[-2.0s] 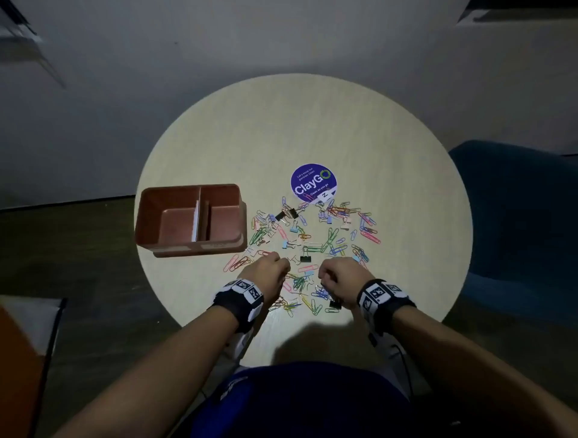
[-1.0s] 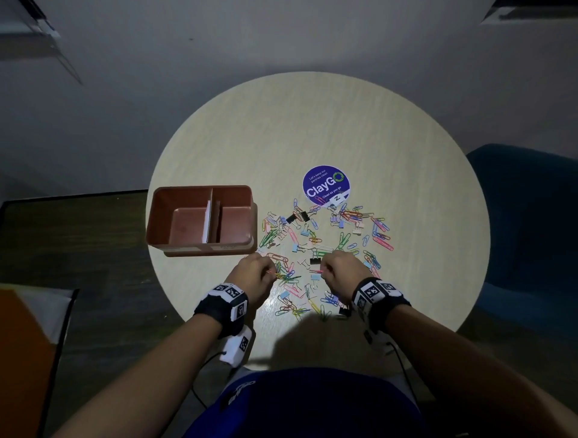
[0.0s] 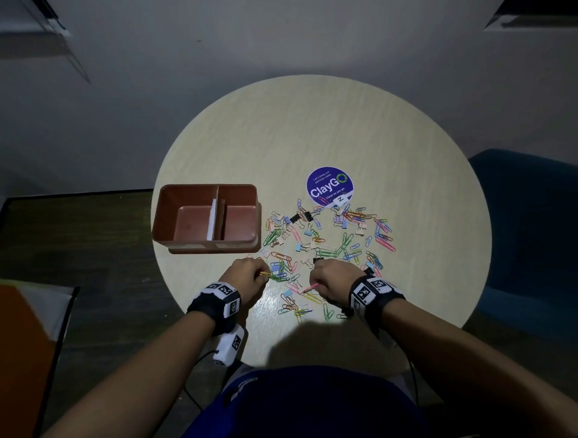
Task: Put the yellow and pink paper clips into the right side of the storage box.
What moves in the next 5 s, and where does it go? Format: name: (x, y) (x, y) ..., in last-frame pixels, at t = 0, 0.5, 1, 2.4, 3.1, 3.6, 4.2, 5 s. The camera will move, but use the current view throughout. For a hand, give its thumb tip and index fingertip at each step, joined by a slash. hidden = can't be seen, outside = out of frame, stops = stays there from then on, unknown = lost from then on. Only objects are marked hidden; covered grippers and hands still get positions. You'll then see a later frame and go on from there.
yellow paper clip: (266, 274) (273, 269) (258, 228) (253, 216) stops
large pink paper clip: (310, 288) (319, 265) (298, 221) (234, 217) stops
left hand: (266, 273)/(268, 270) (274, 270)/(274, 264) (258, 233)/(257, 227) (248, 267)/(239, 257) (243, 264)/(240, 265) (244, 265)/(241, 264) (247, 265)/(245, 263) (247, 260)/(249, 257)
right hand: (316, 284)/(315, 284) (319, 267)/(319, 270) (297, 226)/(296, 228) (296, 269)/(295, 267) (297, 265)/(294, 262) (296, 261)/(296, 263) (293, 263)/(289, 259) (303, 258)/(296, 260)

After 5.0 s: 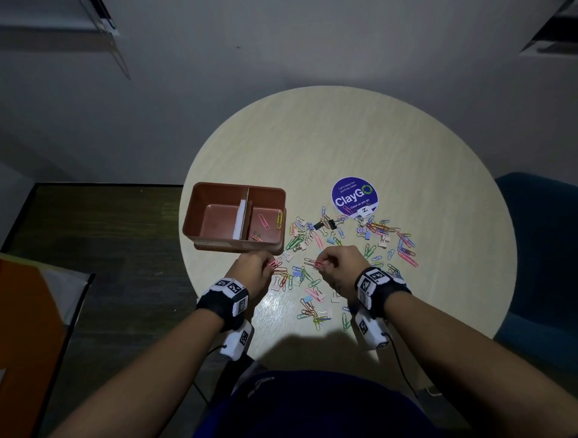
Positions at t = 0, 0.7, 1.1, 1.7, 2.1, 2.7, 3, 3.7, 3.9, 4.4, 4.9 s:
pink paper clips: (274, 265) (259, 219) (267, 234) (267, 234) (267, 234) (267, 234) (267, 234) (267, 234) (267, 234) (267, 234) hidden
orange paper clip: (312, 263) (294, 221) (279, 221) hidden hidden hidden hidden hidden hidden hidden hidden
yellow and green paper clips: (284, 280) (284, 280) (284, 280) (284, 280) (287, 279) (284, 274) (282, 271) (270, 271) (270, 272) (281, 259) (261, 223)
blue and green paper clips: (305, 275) (305, 275) (305, 275) (305, 275) (305, 275) (308, 273) (307, 272) (302, 272) (305, 277) (303, 249) (278, 221)
left hand: (271, 262)/(273, 259) (255, 222)/(255, 218) (252, 220)/(251, 214) (280, 275)/(275, 275) (287, 282)/(284, 270) (282, 270)/(283, 272) (274, 265)/(279, 261) (263, 267)/(267, 266) (263, 269)/(268, 270) (276, 260)/(278, 260) (261, 227)/(259, 221)
right hand: (326, 265)/(320, 267) (298, 227)/(299, 225) (280, 220)/(280, 216) (329, 267)/(320, 272) (318, 279)/(313, 272) (318, 276)/(319, 273) (318, 280)/(319, 275) (312, 273)/(313, 271) (314, 273)/(315, 275) (314, 250)/(310, 248) (282, 223)/(280, 220)

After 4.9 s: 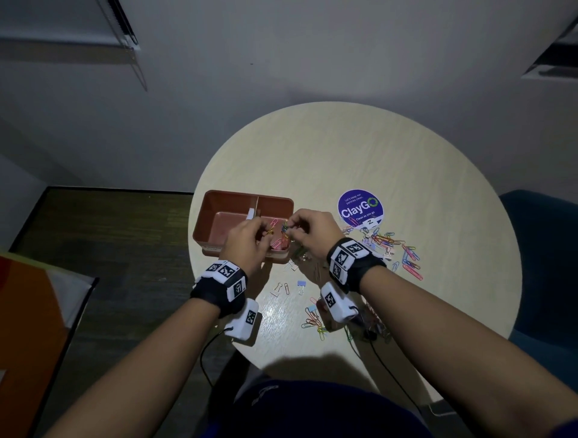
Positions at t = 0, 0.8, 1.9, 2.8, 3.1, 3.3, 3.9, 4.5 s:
yellow and green paper clips: (269, 231) (273, 244) hidden hidden hidden hidden hidden hidden
blue and green paper clips: (286, 229) (278, 242) hidden hidden hidden hidden hidden hidden
red and orange paper clips: (312, 319) (312, 319) hidden (307, 305) (305, 303) (305, 275) (265, 232) hidden
yellow paper clips: (322, 331) (322, 331) (327, 317) (325, 308) (325, 306) (324, 283) (285, 234) (275, 244)
left hand: (269, 235)/(268, 229) (292, 281)/(294, 280) (302, 319)/(305, 318) (301, 296)/(301, 300) (299, 290)/(299, 296) (297, 273)/(299, 276) (264, 229)/(262, 225) (303, 288)/(302, 292)
right hand: (290, 231)/(288, 228) (344, 275)/(336, 279) (331, 316)/(330, 312) (334, 307)/(331, 307) (333, 302)/(326, 302) (334, 283)/(327, 282) (291, 230)/(287, 226) (345, 290)/(339, 295)

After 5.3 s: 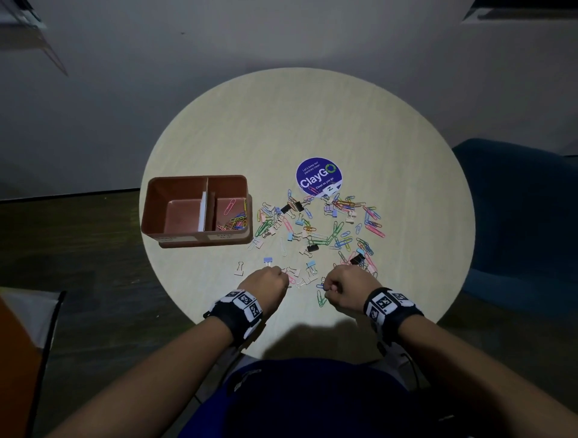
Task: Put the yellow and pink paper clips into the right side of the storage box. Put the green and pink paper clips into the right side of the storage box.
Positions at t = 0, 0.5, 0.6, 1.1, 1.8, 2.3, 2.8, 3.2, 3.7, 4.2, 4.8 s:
pink paper clips: (290, 277) (291, 280) (290, 281) (290, 283) (287, 282) (288, 282) (259, 239) (233, 200) (227, 204) stops
green paper clips: (322, 298) (320, 292) (321, 291) (320, 290) (313, 292) (311, 295) (279, 251) (249, 210) (237, 215) hidden hidden
left hand: (280, 285)/(282, 283) (281, 277)/(286, 271) (283, 277)/(285, 273) (279, 280)/(282, 275) (279, 280)/(281, 276) (278, 281)/(281, 277) (285, 272)/(279, 275) (228, 206)/(228, 203) (244, 232)/(246, 232) (288, 251)/(287, 251) (326, 235)/(324, 231)
right hand: (329, 292)/(330, 294) (326, 289)/(326, 291) (329, 286)/(326, 288) (328, 293)/(329, 294) (321, 290)/(316, 285) (313, 292)/(315, 292) (309, 274)/(310, 278) (255, 212)/(256, 214) (302, 221)/(299, 226) (369, 251)/(361, 253) (382, 249)/(375, 251)

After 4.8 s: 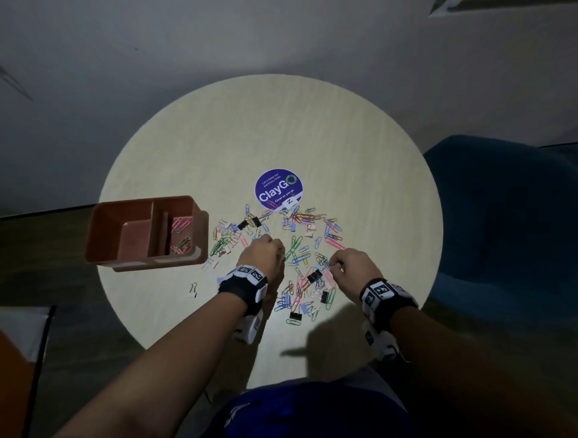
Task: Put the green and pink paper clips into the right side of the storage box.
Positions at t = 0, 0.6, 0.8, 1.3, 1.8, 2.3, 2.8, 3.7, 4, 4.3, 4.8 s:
large green paper clips: (295, 244) (295, 244) (292, 246) (282, 253) (281, 256) (269, 248) (270, 252) (190, 217) (187, 221) (184, 224) (180, 230)
large pink paper clips: (335, 244) (331, 243) (329, 243) (325, 243) (328, 243) (328, 246) (327, 247) (213, 220) (190, 229) (187, 232) (181, 235)
left hand: (280, 252)/(279, 247) (291, 256)/(288, 257) (289, 251)/(289, 253) (274, 252)/(284, 251) (279, 254)/(281, 251) (268, 261)/(276, 258) (268, 257)/(274, 256) (165, 217)/(174, 212) (148, 225)/(155, 219) (157, 221)/(165, 220) (232, 244)/(234, 247)
right hand: (338, 265)/(332, 267) (324, 260)/(327, 255) (327, 258)/(326, 257) (333, 254)/(332, 255) (345, 245)/(339, 244) (340, 244)/(335, 244) (339, 249)/(337, 249) (212, 223)/(209, 224) (183, 221)/(179, 216) (213, 215)/(206, 218) (311, 246)/(303, 251)

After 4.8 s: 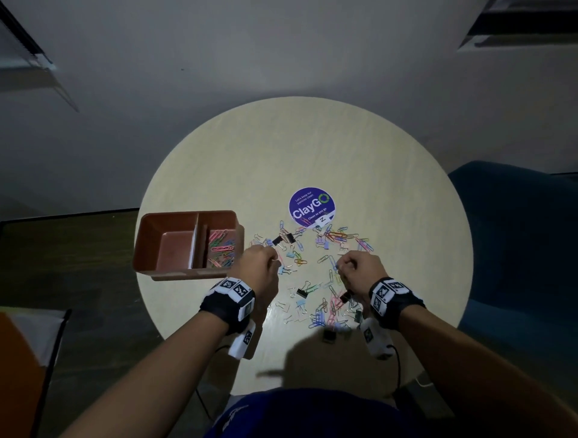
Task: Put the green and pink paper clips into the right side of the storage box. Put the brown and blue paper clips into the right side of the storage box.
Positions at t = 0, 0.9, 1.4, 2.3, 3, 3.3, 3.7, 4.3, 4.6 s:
brown paper clips: (338, 237) (338, 237) (337, 239) (335, 244) (327, 239) (327, 241) (327, 239) (301, 230) (239, 225)
blue and pink paper clips: (364, 245) (365, 246) (372, 257) (363, 244) (365, 246) (367, 250) (371, 259) (330, 240) (264, 233)
left hand: (274, 260)/(275, 262) (336, 253)/(332, 254) (334, 248)/(335, 237) (331, 244)/(333, 243) (326, 247)/(324, 247) (326, 250)/(328, 249) (336, 251)/(336, 250) (297, 234)/(298, 233) (235, 229)/(237, 226)
right hand: (348, 266)/(340, 270) (362, 255)/(368, 242) (369, 258)/(368, 259) (365, 245)/(366, 246) (366, 248)/(367, 250) (369, 253)/(366, 251) (372, 261)/(368, 261) (331, 246)/(331, 248) (269, 238)/(267, 237)

